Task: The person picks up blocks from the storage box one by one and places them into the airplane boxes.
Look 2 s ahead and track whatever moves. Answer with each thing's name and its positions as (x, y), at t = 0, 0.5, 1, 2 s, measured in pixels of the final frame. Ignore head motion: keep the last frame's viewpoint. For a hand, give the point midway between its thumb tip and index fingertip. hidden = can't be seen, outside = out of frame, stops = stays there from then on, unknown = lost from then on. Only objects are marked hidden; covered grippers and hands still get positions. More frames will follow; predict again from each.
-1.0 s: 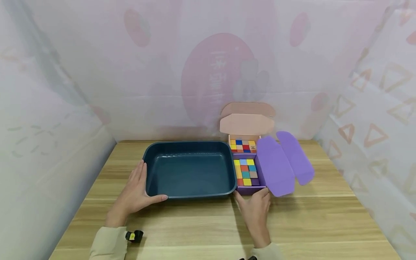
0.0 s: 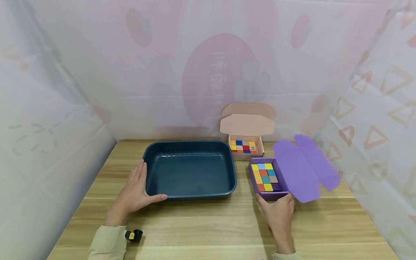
purple cardboard box with colorful blocks: hidden (293, 172) (298, 162) (291, 146)

